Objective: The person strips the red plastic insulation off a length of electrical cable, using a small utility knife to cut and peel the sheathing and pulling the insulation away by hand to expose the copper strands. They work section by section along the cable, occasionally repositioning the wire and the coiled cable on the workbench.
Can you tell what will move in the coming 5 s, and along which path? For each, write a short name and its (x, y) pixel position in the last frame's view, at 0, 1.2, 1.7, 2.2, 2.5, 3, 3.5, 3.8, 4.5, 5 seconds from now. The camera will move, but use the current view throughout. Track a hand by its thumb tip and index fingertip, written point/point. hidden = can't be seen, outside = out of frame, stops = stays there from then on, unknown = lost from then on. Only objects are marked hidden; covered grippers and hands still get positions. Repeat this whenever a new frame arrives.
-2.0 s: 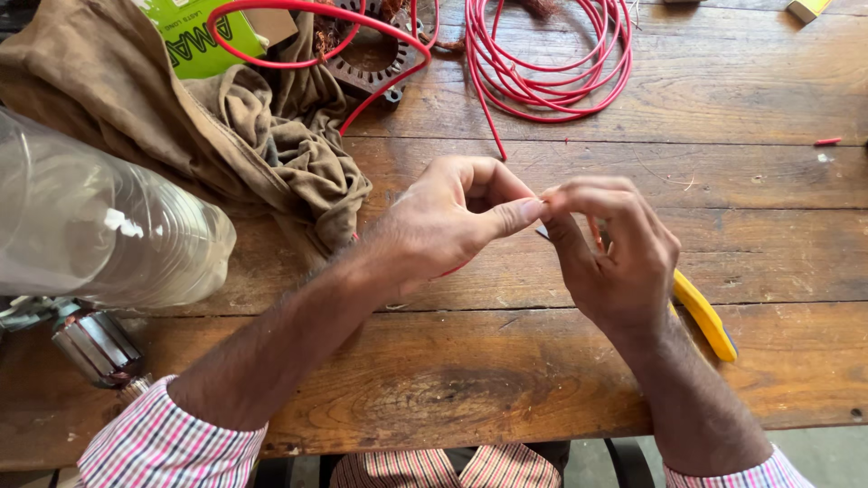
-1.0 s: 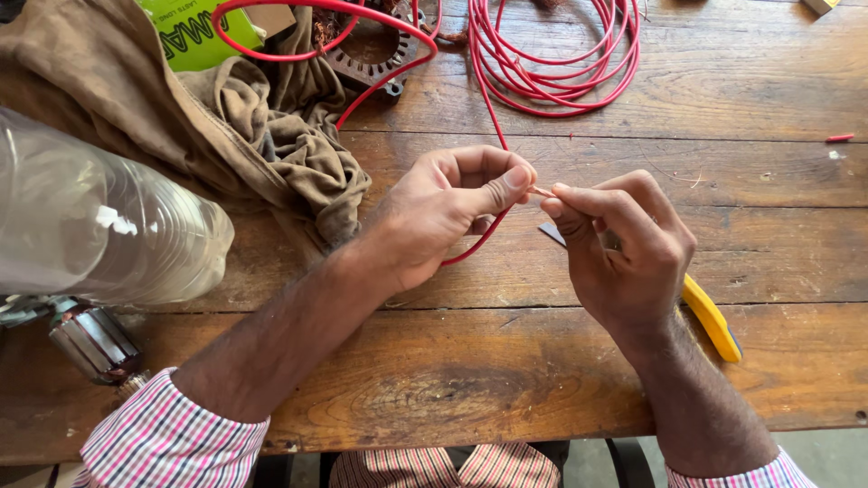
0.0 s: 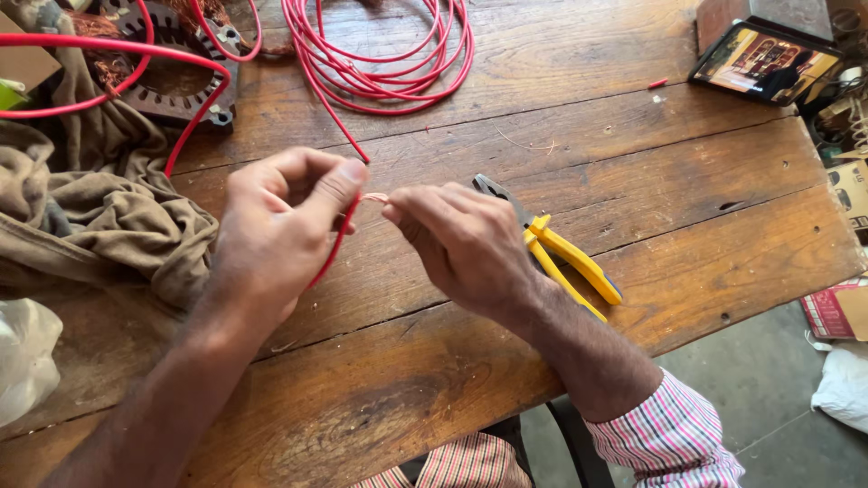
red cable with stripped copper end: (346, 224) (353, 235) (361, 233) (406, 185) (408, 185) (417, 188) (422, 210) (412, 207) (400, 198) (403, 193)
left hand: (358, 165)/(364, 180) (376, 185)/(386, 182) (376, 194)/(387, 169) (396, 200)/(414, 172) (403, 200)/(414, 174) (400, 191)/(420, 183) (412, 222)/(420, 203) (408, 211)/(414, 198) (389, 176)/(399, 178) (394, 180)/(401, 184)
right hand: (389, 217)/(394, 205) (404, 213)/(401, 199) (409, 208)/(404, 155) (419, 210)/(403, 184) (422, 202)/(410, 187) (420, 207)/(415, 198) (418, 227)/(412, 228) (411, 220)/(406, 222) (413, 225)/(414, 182) (418, 208)/(408, 204)

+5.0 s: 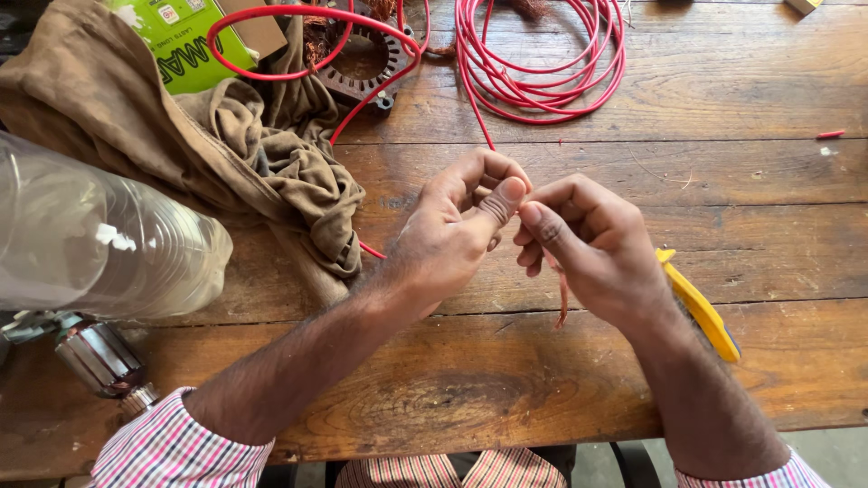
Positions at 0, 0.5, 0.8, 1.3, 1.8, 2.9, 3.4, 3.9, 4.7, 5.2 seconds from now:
red cable with stripped copper end: (525, 198) (526, 204) (529, 188) (513, 230) (504, 239) (526, 209) (521, 187) (527, 186) (528, 172) (518, 179)
left hand: (523, 184)/(525, 189) (526, 193)/(529, 193) (527, 204)/(528, 191) (516, 199)/(532, 202) (526, 207)/(536, 212) (528, 210)/(537, 206) (521, 192)/(523, 197) (526, 190)/(523, 193) (536, 124)/(529, 145) (533, 160)/(507, 145)
right hand: (535, 215)/(525, 210) (516, 226)/(526, 214) (525, 221)/(538, 210) (529, 227)/(537, 212) (528, 232)/(548, 196) (534, 216)/(541, 193) (538, 228)/(540, 215) (519, 216)/(527, 193) (526, 194)/(530, 201) (530, 188)/(520, 185)

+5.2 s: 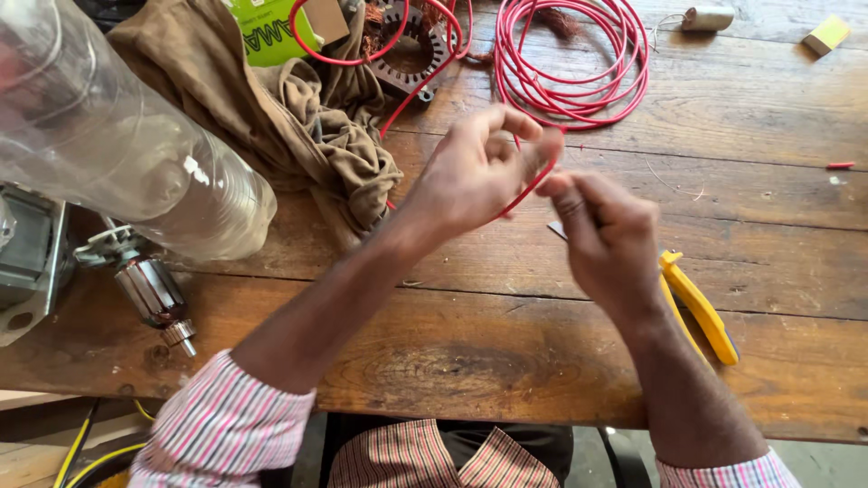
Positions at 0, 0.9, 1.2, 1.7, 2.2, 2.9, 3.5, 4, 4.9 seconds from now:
red cable with stripped copper end: (540, 176) (517, 233) (523, 248) (505, 258) (488, 257) (486, 255) (501, 257) stops
small green-handled utility knife: (557, 230) (557, 230) (557, 230) (557, 230) (557, 230) (580, 209) (539, 258) (517, 257) (511, 257)
left hand: (556, 158)/(532, 145) (489, 210)/(491, 230) (489, 222)/(498, 233) (497, 245)/(497, 248) (473, 247)/(475, 238) (464, 249)/(469, 242) (484, 250)/(478, 254) (491, 258)/(478, 254) (489, 250)/(480, 251)
right hand: (551, 184)/(542, 183) (566, 249)/(541, 259) (581, 268)/(558, 267) (580, 255)/(575, 224) (602, 274)/(606, 253) (567, 234)/(558, 208) (536, 269)/(535, 244) (526, 270)/(526, 247) (522, 270)/(518, 247)

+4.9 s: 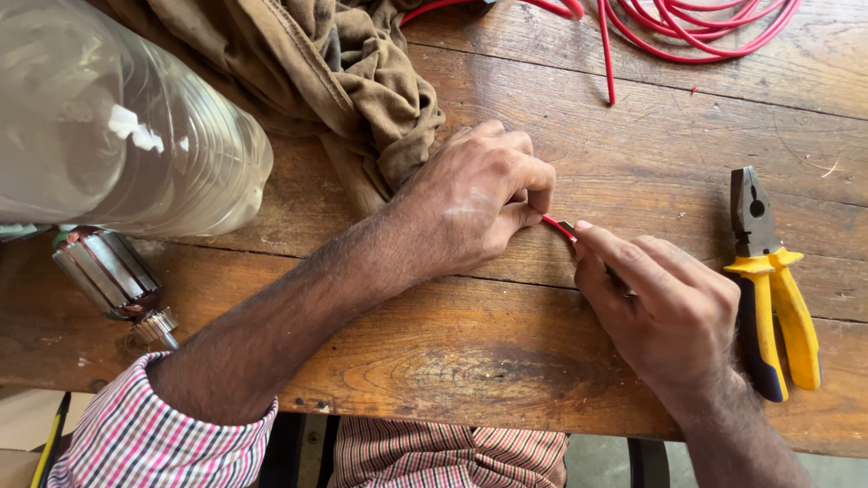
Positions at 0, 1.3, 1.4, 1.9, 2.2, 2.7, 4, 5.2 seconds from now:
small green-handled utility knife: (604, 263) (585, 251) hidden hidden hidden hidden (657, 241) hidden
left hand: (539, 216)/(528, 216) (558, 219)/(535, 204) (559, 218)/(536, 204) (558, 220)/(532, 208) (554, 215)/(534, 200) (524, 214)/(505, 200) (549, 224)/(530, 208) (559, 216)/(532, 210)
right hand: (581, 247)/(584, 222) (593, 275)/(583, 231) (594, 278)/(585, 235) (596, 284)/(588, 242) (596, 285)/(588, 241) (560, 290)/(571, 244) (631, 229)/(645, 221) (581, 273)/(581, 240)

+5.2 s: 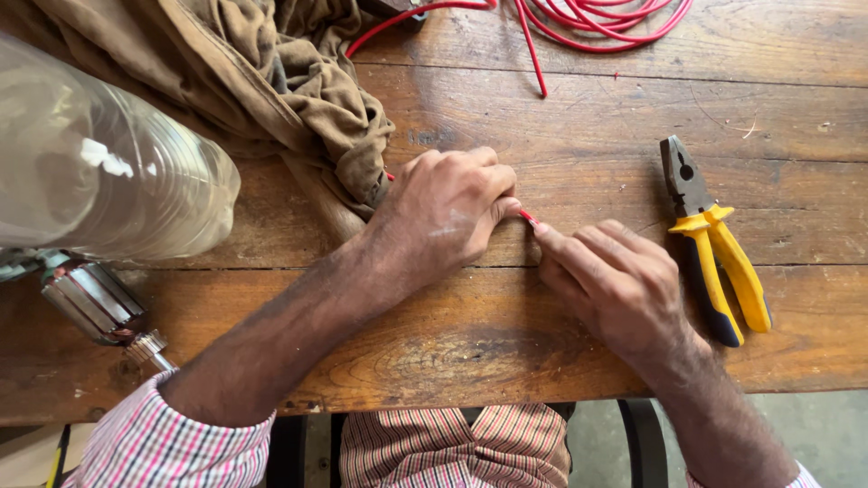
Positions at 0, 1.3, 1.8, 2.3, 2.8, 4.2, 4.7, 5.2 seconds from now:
red cable with stripped copper end: (526, 216) (530, 213) (517, 216) (506, 149) (504, 157) (476, 162) (492, 168) (485, 136)
small green-handled utility knife: hidden (602, 256) (615, 211) hidden hidden hidden (656, 237) (656, 237)
left hand: (517, 204)/(493, 202) (520, 201)/(499, 197) (503, 210)/(493, 203) (484, 177)/(476, 176) (493, 186)/(502, 172) (468, 110)/(472, 106) (491, 111)/(485, 115) (471, 101)/(466, 78)
right hand: (546, 255)/(539, 223) (576, 235)/(582, 221) (588, 211)/(594, 183) (530, 141)/(555, 119) (513, 187)/(524, 164) (506, 179)/(564, 134) (508, 193)/(512, 168) (529, 185)/(532, 163)

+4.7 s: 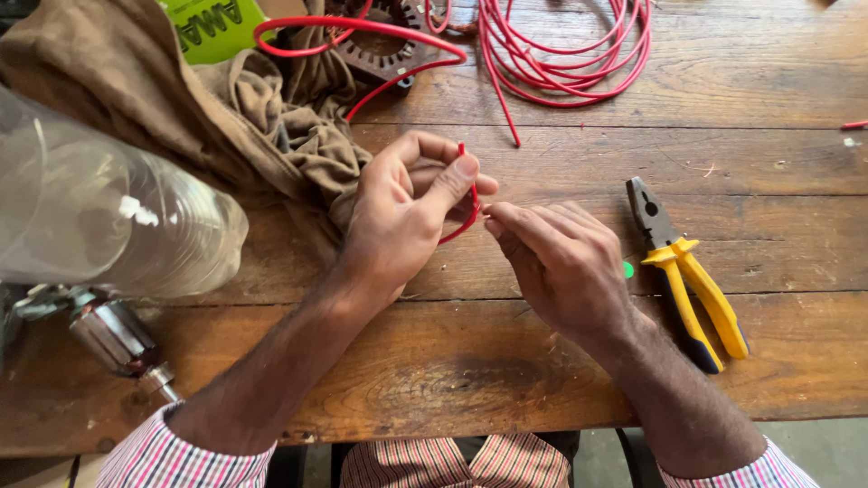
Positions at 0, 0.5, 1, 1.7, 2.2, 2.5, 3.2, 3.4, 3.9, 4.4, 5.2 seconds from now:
red cable with stripped copper end: (475, 210) (467, 182) (495, 188) (436, 143) (467, 213) (485, 228) (496, 216) (499, 225) (501, 228) (493, 225) (499, 233)
small green-handled utility knife: (627, 270) (627, 270) (627, 270) (627, 270) (627, 270) (627, 270) (627, 270) (627, 270) (627, 270) (600, 241) (528, 221)
left hand: (470, 161)/(467, 164) (453, 153)/(449, 133) (487, 207)/(498, 199) (445, 156)/(440, 154) (480, 225)/(466, 205) (483, 251)/(473, 228) (468, 221)/(481, 203) (480, 217)/(481, 205) (485, 219)/(479, 212) (458, 213)/(477, 202) (470, 221)/(480, 215)
right hand: (490, 232)/(493, 210) (508, 224)/(509, 205) (495, 224)/(490, 189) (502, 222)/(498, 220) (498, 221)/(507, 162) (490, 240)/(491, 212) (522, 241)/(512, 224) (536, 252)/(520, 253) (584, 219)/(589, 204) (596, 250)/(614, 245) (521, 239)/(531, 203)

